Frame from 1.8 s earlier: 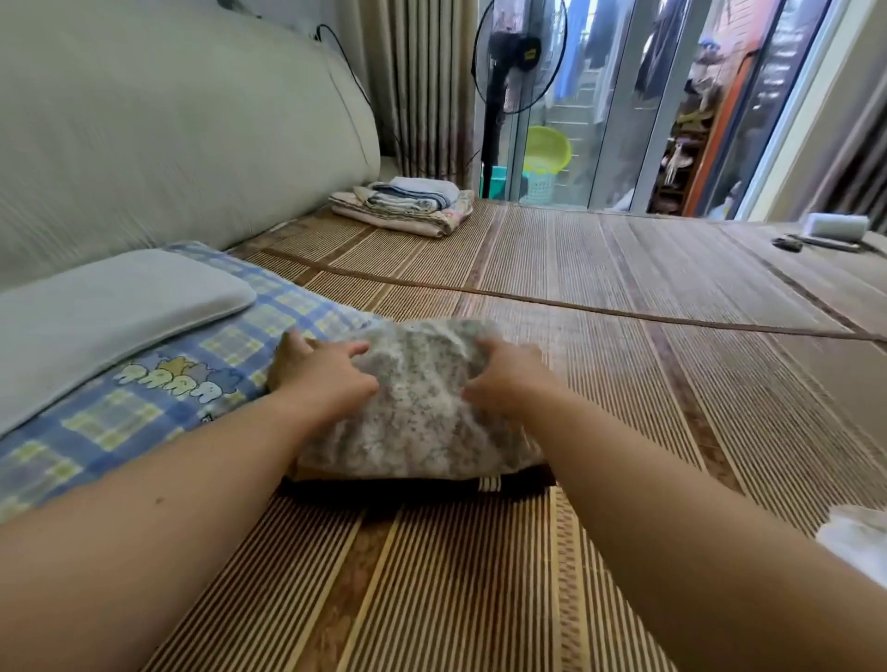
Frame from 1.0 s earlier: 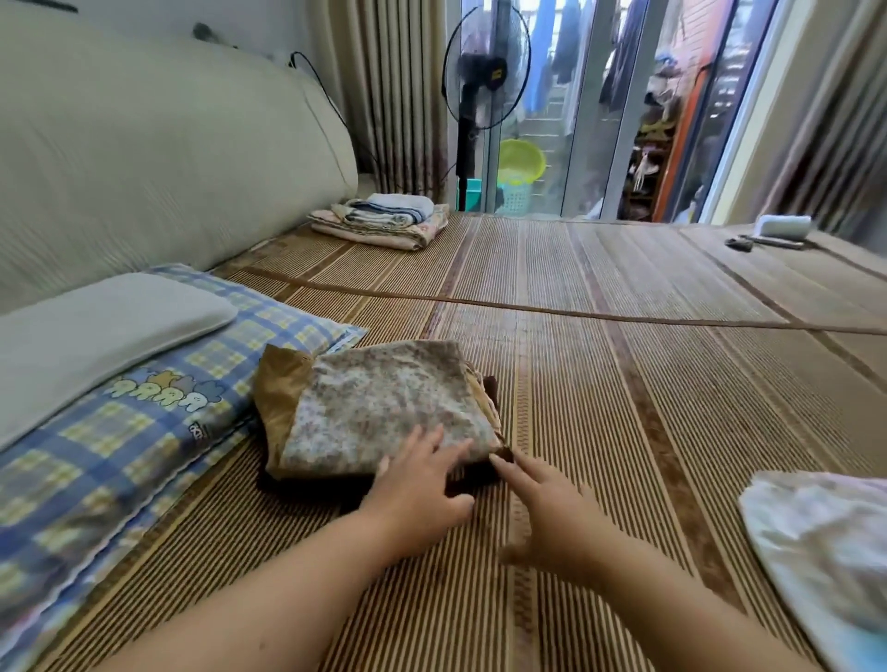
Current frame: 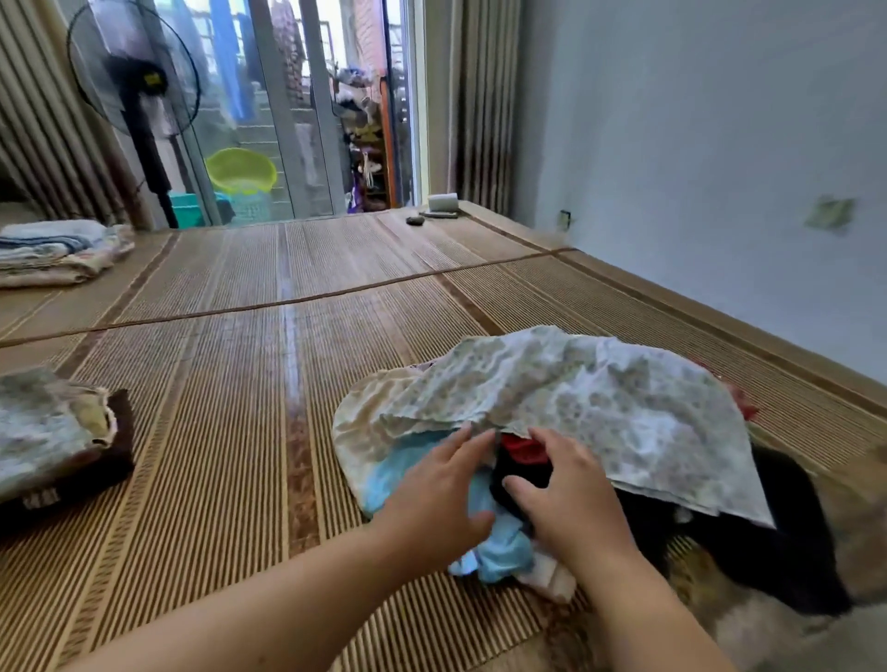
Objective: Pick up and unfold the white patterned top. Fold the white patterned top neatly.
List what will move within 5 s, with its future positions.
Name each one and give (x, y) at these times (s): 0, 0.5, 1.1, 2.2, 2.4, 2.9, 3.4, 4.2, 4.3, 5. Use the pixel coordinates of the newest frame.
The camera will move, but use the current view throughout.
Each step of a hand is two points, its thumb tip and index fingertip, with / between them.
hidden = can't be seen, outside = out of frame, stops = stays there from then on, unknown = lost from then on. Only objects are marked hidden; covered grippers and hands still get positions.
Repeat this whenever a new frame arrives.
white patterned top with purple bow: (596, 409) (612, 406) (235, 474) outside outside outside (103, 622) (79, 595) (22, 605) (113, 664)
left hand: (493, 505)/(494, 417) (514, 400)/(497, 410) outside outside outside outside outside outside outside outside
right hand: (502, 473)/(523, 420) (509, 447)/(555, 386) (489, 386)/(475, 376) (232, 136)/(199, 115) (263, 207)/(214, 196) (314, 622)/(360, 596) (297, 395)/(314, 412) (271, 536)/(246, 520) (234, 498)/(188, 493) (182, 403)/(181, 386)

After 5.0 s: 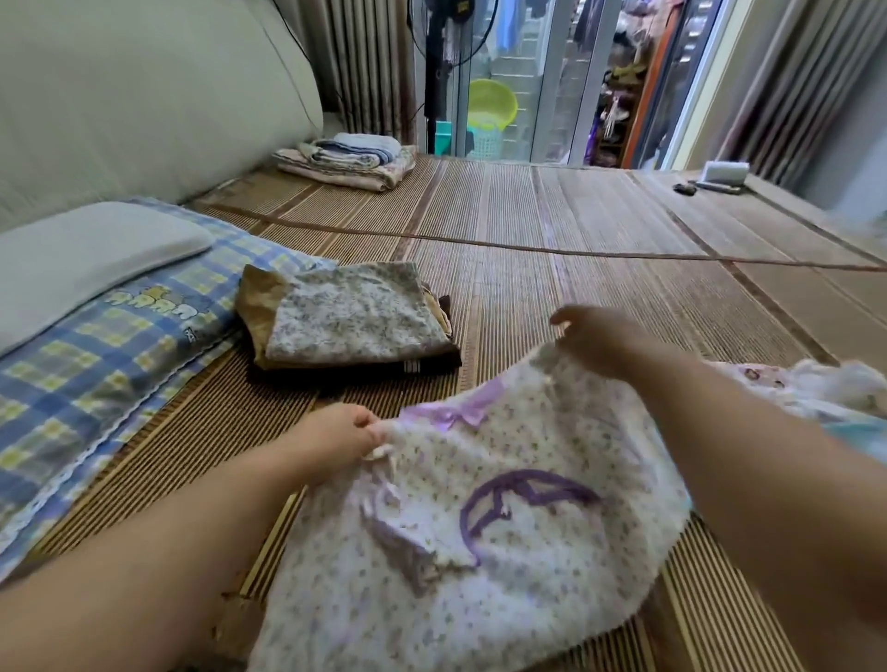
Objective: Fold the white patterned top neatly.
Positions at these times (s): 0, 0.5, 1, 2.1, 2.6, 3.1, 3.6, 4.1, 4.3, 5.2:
white patterned top with purple bow: (478, 520) (479, 505) (495, 499) (510, 575) (509, 550) (509, 572) (490, 513) (495, 497) (513, 554) (499, 483)
left hand: (390, 429)/(389, 438) (463, 508)/(462, 445) (469, 569)/(456, 490) (426, 612)/(406, 626) (425, 633)/(435, 630) (412, 593)/(389, 631) (440, 524)/(432, 459) (418, 557)/(448, 543) (420, 550)/(454, 520) (442, 457)/(420, 435)
right hand: (554, 339)/(546, 323) (482, 425)/(505, 385) (522, 502)/(519, 460) (567, 662)/(566, 667) outside outside (558, 529)/(558, 495) (585, 588)/(564, 570) (651, 602)/(642, 613) (558, 444)/(572, 432)

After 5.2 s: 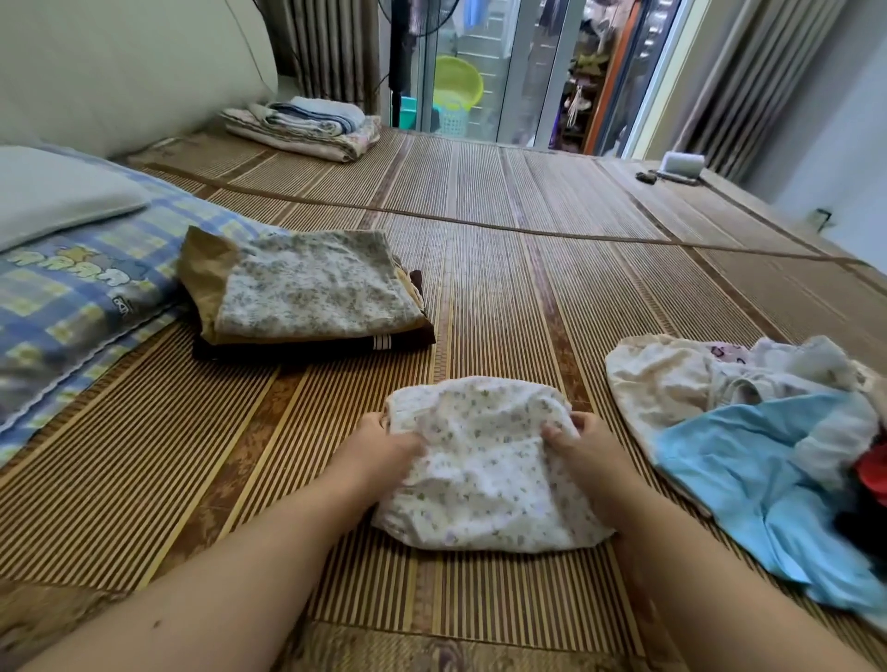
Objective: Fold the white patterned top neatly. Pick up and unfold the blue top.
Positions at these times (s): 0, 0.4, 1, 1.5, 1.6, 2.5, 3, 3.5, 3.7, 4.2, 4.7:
white patterned top with purple bow: (482, 464) (468, 432) (319, 273) (326, 281) (331, 263) (362, 280) stops
light blue camisole top: (762, 485) (762, 485) (762, 485) (762, 485) (762, 485) (762, 485) (798, 471) (824, 477) (761, 449) (691, 523) (598, 651)
left hand: (421, 437)/(395, 414) (389, 438)/(410, 375) (264, 238)/(241, 214) (328, 264)/(298, 242) (343, 279)/(320, 246) (820, 578)/(796, 474) (765, 485)/(765, 494) (775, 444)/(760, 432) (762, 344)/(769, 352) (607, 320)/(613, 294) (496, 519)/(489, 504)
right hand: (544, 421)/(555, 409) (539, 376)/(521, 364) (372, 229)/(377, 221) (335, 261)/(358, 234) (352, 270)/(377, 233) (812, 507)/(824, 448) (803, 549)/(794, 522) outside outside (794, 448)/(801, 389) (764, 381)/(770, 398)

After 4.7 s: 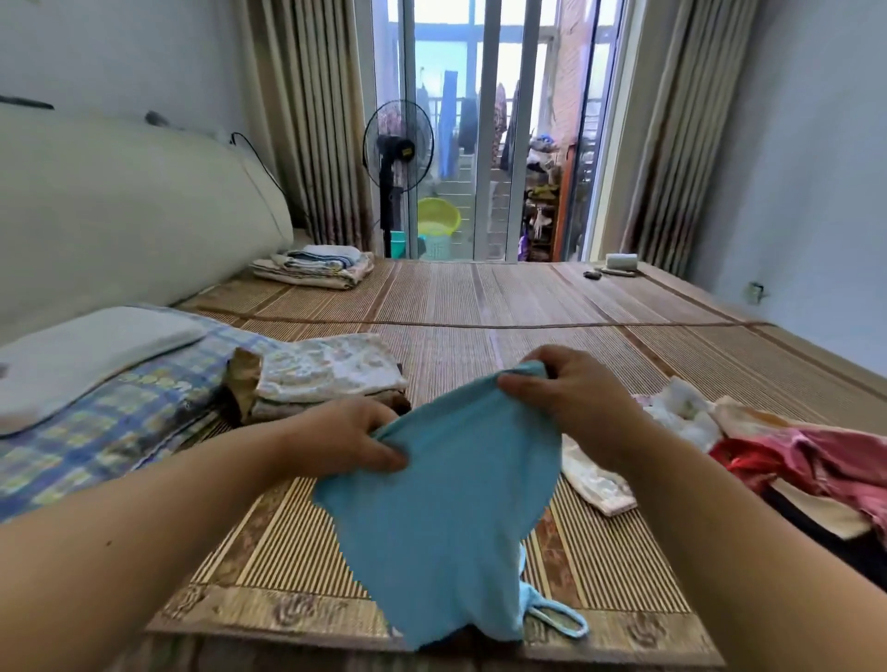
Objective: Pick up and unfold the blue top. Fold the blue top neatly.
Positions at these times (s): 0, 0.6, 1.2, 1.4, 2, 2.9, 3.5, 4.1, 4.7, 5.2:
light blue camisole top: (450, 513) (428, 361) (425, 531) (432, 554) (413, 494) (444, 523) (457, 577) (474, 568) (456, 505) (407, 451)
left hand: (408, 465)/(406, 461) (343, 266)/(340, 273) (345, 563)/(328, 583) (341, 527)/(342, 552) (375, 528)/(375, 483) (368, 434)/(362, 459) (440, 435)/(469, 471) (459, 488)/(466, 479) (356, 495)/(406, 495) (336, 447)/(341, 401)
right hand: (495, 376)/(508, 385) (510, 277)/(525, 274) (548, 546)/(546, 537) (534, 522)/(532, 516) (472, 504)/(470, 485) (513, 423)/(510, 426) (447, 480)/(433, 475) (460, 519)/(451, 466) (492, 402)/(470, 384) (438, 431)/(436, 375)

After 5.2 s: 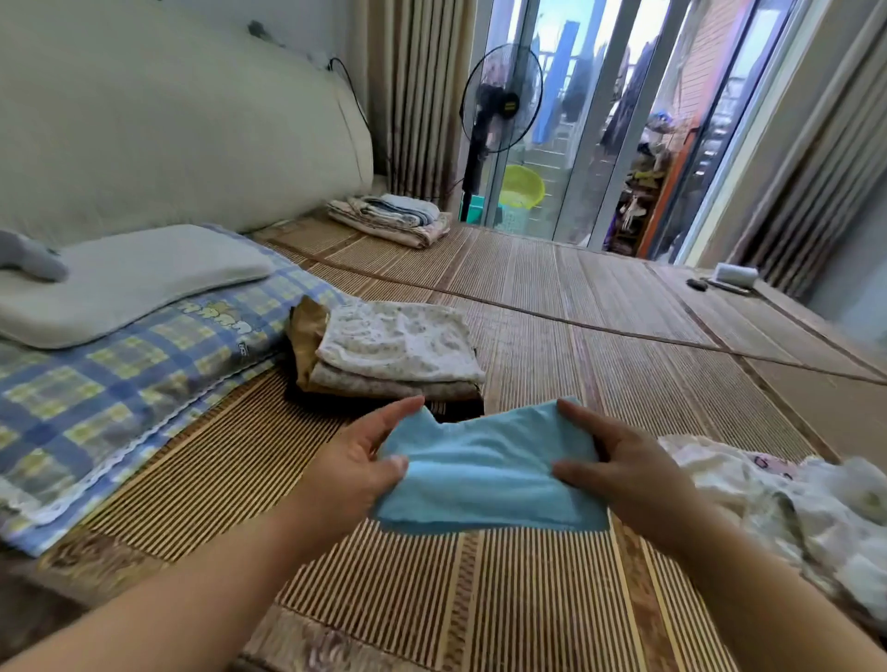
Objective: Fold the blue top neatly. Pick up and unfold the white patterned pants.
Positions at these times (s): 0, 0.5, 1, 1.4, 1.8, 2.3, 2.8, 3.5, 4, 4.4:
light blue camisole top: (488, 471) (395, 303) (392, 340) stops
white patterned pants: (790, 520) (790, 520) (790, 520) (790, 520) (790, 520) (770, 519) (860, 566) (625, 429) (670, 439) (571, 410)
left hand: (412, 458)/(430, 401) (342, 297)/(354, 264) (394, 343)/(369, 310) (454, 432)/(451, 378) (737, 668)/(727, 577) (783, 558)/(754, 528) (842, 574)/(869, 575) (670, 201)/(632, 211) (673, 44)/(563, 107) (637, 128)/(617, 140)
right hand: (546, 469)/(553, 391) (429, 303)/(445, 269) (395, 339)/(419, 316) (474, 430)/(495, 378) (726, 583)/(763, 531) (834, 615)/(843, 555) (849, 594)/(880, 511) outside outside/(880, 225) (788, 147)/(799, 156)

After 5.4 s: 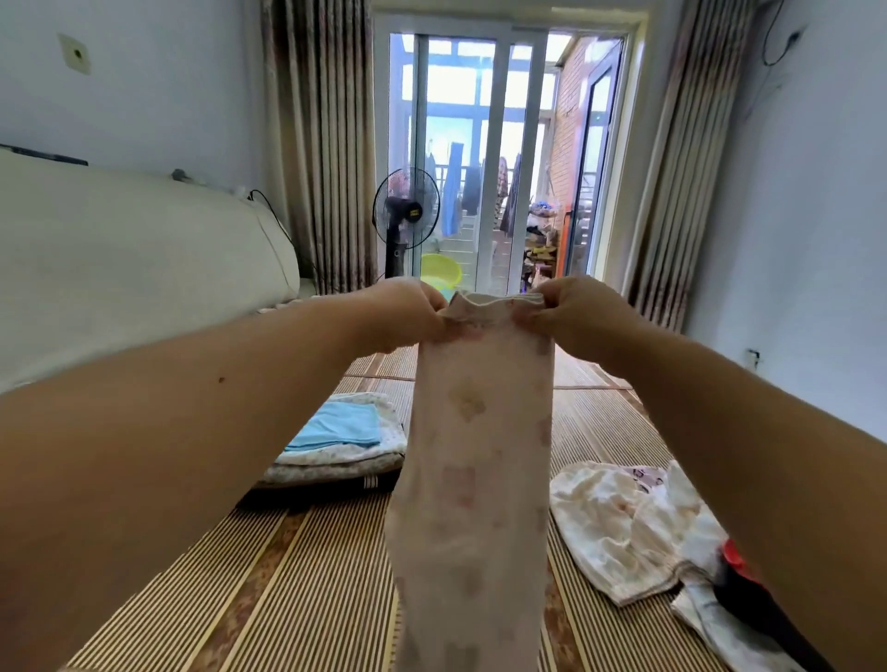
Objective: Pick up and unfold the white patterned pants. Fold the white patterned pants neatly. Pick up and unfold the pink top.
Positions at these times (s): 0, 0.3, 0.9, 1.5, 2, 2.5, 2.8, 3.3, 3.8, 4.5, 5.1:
white patterned pants: (474, 471) (467, 391) (471, 601) (463, 576) (472, 596) (467, 604) (466, 597) (395, 443) (328, 426) (316, 425) (316, 425)
left hand: (475, 328)/(450, 340) (459, 282)/(443, 300) (469, 670)/(452, 668) (447, 486)/(430, 478) (452, 546)/(425, 525) (435, 561)/(424, 545) (421, 553)/(435, 511) (345, 434)/(340, 398) (297, 397)/(292, 371) (393, 478)/(375, 430) (656, 644)/(635, 567)
right hand: (511, 307)/(515, 324) (516, 271)/(510, 278) (514, 643)/(523, 657) (481, 492)/(501, 463) (498, 590)/(489, 566) (503, 577)/(522, 564) (509, 594)/(500, 563) (439, 421)/(430, 392) (355, 403)/(348, 388) (408, 478)/(427, 431) (667, 592)/(663, 547)

